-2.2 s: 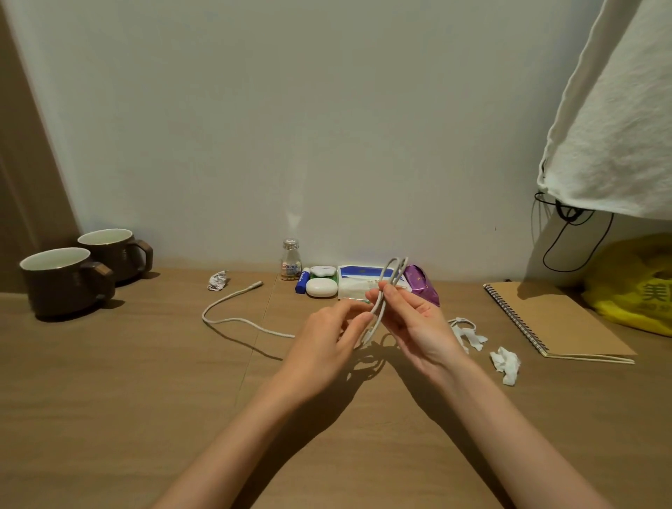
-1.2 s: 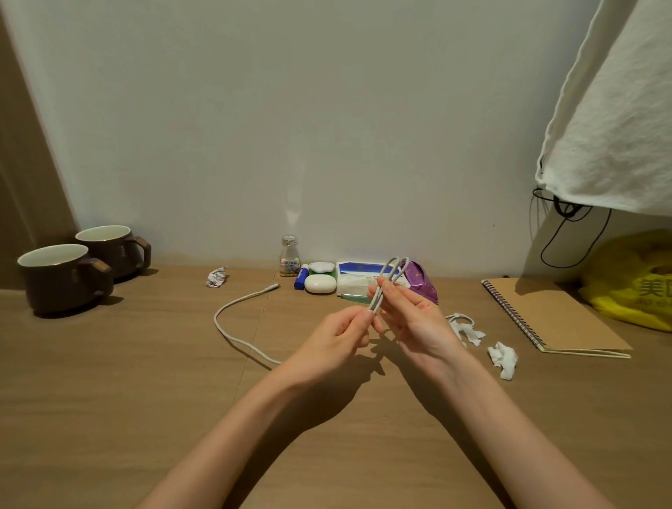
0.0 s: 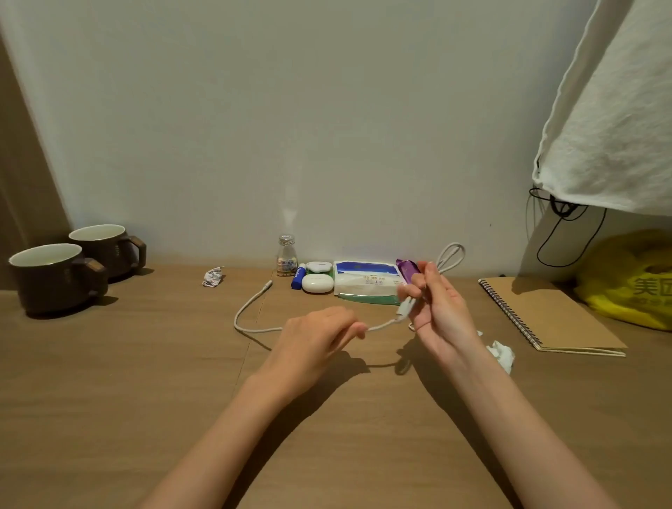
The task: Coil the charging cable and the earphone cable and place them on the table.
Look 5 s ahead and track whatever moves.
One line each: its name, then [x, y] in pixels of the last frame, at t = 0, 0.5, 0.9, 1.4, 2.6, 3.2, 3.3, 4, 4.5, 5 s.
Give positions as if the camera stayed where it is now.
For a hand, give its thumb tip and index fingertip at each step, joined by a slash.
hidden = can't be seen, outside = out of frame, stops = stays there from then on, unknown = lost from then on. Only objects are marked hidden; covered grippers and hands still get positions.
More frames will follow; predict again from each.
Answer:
white charging cable: [422, 288] [399, 307] [366, 313] [373, 316] [380, 314] [378, 316] [379, 315] [430, 284] [388, 317] [379, 321]
left hand: [367, 325]/[367, 325] [371, 335]/[372, 336] [367, 327]/[373, 318] [339, 292]/[340, 285] [351, 304]/[356, 296] [364, 316]/[365, 306] [366, 314]/[366, 307] [356, 319]/[367, 311] [364, 327]/[366, 314] [367, 319]/[369, 306]
right hand: [427, 264]/[411, 264] [385, 292]/[375, 290] [358, 311]/[346, 316] [362, 305]/[341, 318] [374, 293]/[360, 296] [365, 297]/[352, 303] [366, 296]/[354, 304] [429, 259]/[415, 261] [375, 297]/[365, 302] [367, 311]/[357, 314]

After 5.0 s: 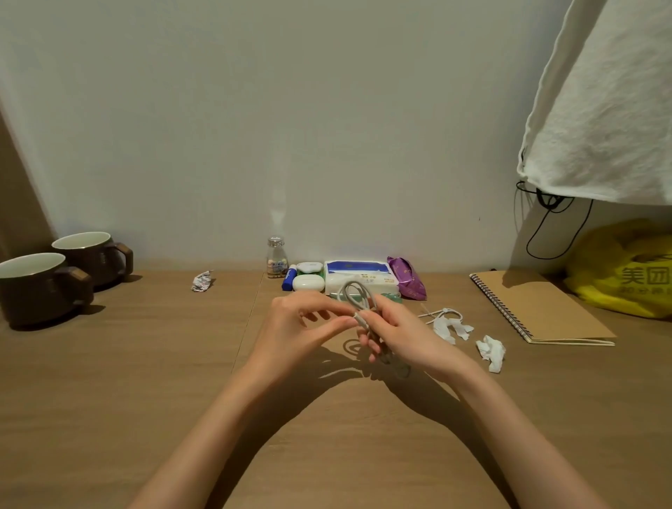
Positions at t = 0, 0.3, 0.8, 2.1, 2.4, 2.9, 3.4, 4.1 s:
white charging cable: [368, 320] [367, 321] [354, 328] [353, 310] [353, 319] [346, 304] [323, 296] [315, 278]
thin white cord: [440, 313] [440, 313] [440, 313] [440, 313] [440, 313] [440, 313] [429, 316] [374, 264]
left hand: [355, 319]/[357, 305] [358, 320]/[361, 304] [357, 353]/[358, 302] [346, 317]/[348, 320] [354, 329]/[361, 326] [343, 310]/[346, 323] [321, 303]/[327, 321] [314, 287]/[316, 307]
right hand: [355, 311]/[346, 314] [357, 307]/[351, 317] [351, 331]/[353, 346] [362, 300]/[366, 305] [358, 305]/[367, 311] [387, 278]/[376, 292] [453, 310]/[453, 307] [407, 248]/[404, 244]

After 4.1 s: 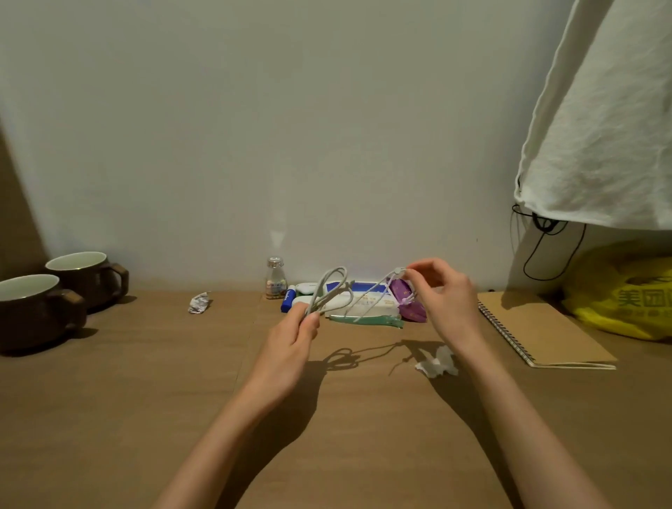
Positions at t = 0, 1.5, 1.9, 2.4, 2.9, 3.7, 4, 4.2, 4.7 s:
white charging cable: [317, 302] [332, 330] [321, 321] [320, 323] [315, 318] [323, 323] [326, 320] [334, 323] [348, 330]
thin white cord: [378, 290] [365, 321] [368, 299] [365, 304] [367, 311] [364, 333] [369, 340] [377, 339] [381, 342]
left hand: [316, 312]/[317, 332] [339, 334]/[357, 345] [332, 321]/[348, 325] [328, 319]/[351, 324] [324, 312]/[332, 321] [331, 326]/[341, 340] [334, 324]/[340, 330] [342, 329]/[349, 320] [342, 336]/[350, 315]
right hand: [408, 272]/[406, 267] [380, 293]/[376, 292] [390, 291]/[385, 291] [392, 291]/[388, 289] [393, 302]/[387, 299] [377, 298]/[361, 294] [372, 300]/[356, 289] [374, 301]/[359, 287] [380, 305]/[361, 297]

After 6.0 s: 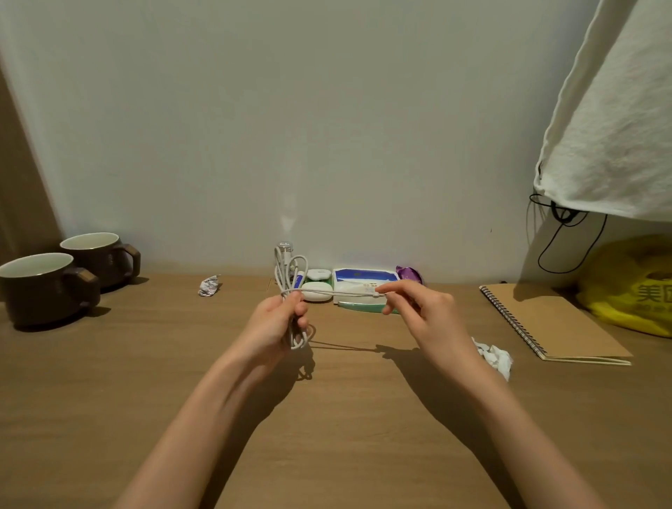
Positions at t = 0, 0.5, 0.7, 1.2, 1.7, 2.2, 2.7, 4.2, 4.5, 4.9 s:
white charging cable: [290, 295] [324, 314] [316, 313] [269, 301] [315, 314] [307, 313] [281, 308] [332, 327] [339, 325] [353, 335]
thin white cord: [341, 293] [365, 315] [358, 310] [336, 291] [353, 299] [338, 299] [336, 291] [371, 332] [385, 366] [388, 380]
left hand: [301, 289]/[306, 297] [355, 311]/[353, 325] [337, 298]/[353, 311] [281, 280]/[296, 288] [343, 300]/[353, 320] [336, 297]/[344, 301] [311, 290]/[305, 298] [366, 330]/[361, 337] [368, 327]/[376, 334] [375, 346]/[377, 350]
right hand: [388, 294]/[378, 287] [371, 293]/[371, 292] [372, 294]/[373, 291] [382, 293]/[381, 283] [370, 283]/[367, 273] [354, 300]/[349, 290] [373, 295]/[365, 290] [367, 306]/[362, 316] [372, 305]/[369, 315] [376, 313]/[373, 317]

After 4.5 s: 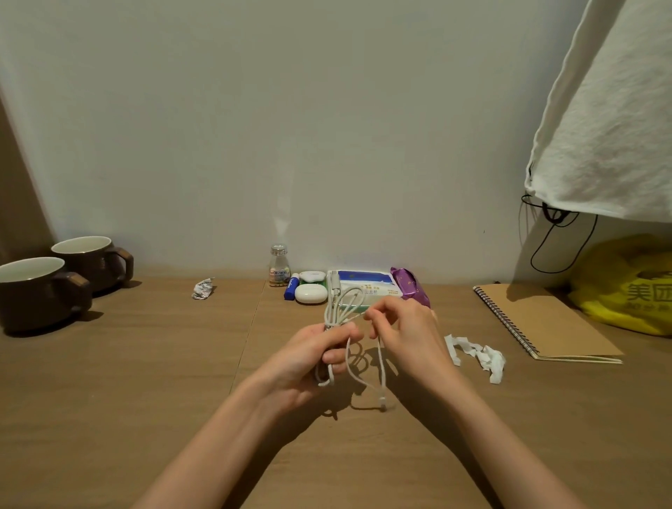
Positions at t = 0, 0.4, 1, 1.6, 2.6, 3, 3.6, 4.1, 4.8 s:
white charging cable: [332, 327] [346, 337] [315, 317] [302, 309] [327, 322] [343, 349] [341, 313] [312, 291] [308, 298]
thin white cord: [378, 367] [382, 381] [358, 363] [316, 333] [329, 331] [343, 351] [343, 312] [341, 302] [319, 312]
left hand: [361, 329]/[369, 336] [367, 348]/[370, 352] [333, 312]/[331, 317] [309, 317]/[312, 305] [329, 332]/[327, 323] [354, 358]/[352, 346] [341, 317]/[345, 314] [309, 289]/[319, 290] [310, 299]/[304, 298]
right hand: [366, 307]/[363, 317] [370, 314]/[367, 319] [357, 328]/[349, 338] [331, 331]/[324, 332] [339, 350]/[328, 341] [354, 337]/[350, 328] [361, 304]/[358, 289] [367, 317]/[362, 315] [337, 329]/[331, 323]

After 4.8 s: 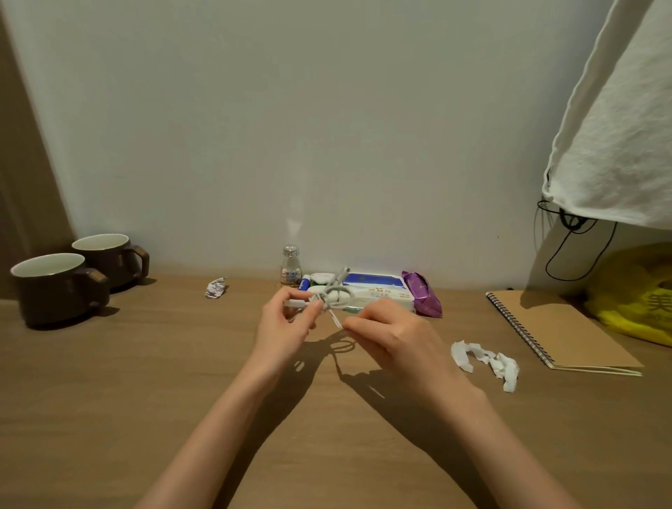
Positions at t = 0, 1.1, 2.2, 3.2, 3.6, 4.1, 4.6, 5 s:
white charging cable: [320, 300] [369, 321] [349, 311] [357, 312] [360, 319] [355, 319] [349, 329] [360, 331]
thin white cord: [332, 314] [367, 321] [348, 309] [356, 309] [360, 316] [355, 317] [350, 328] [360, 330]
left hand: [322, 301]/[317, 299] [364, 323]/[376, 296] [347, 308]/[362, 310] [355, 314]/[366, 318] [356, 321]/[368, 325] [354, 317]/[366, 327] [342, 319]/[350, 324] [348, 331]/[354, 316]
right hand: [349, 332]/[343, 325] [364, 316]/[363, 311] [358, 312]/[359, 295] [367, 315]/[366, 300] [373, 316]/[367, 308] [366, 318]/[367, 309] [360, 329]/[352, 302] [369, 333]/[360, 316]

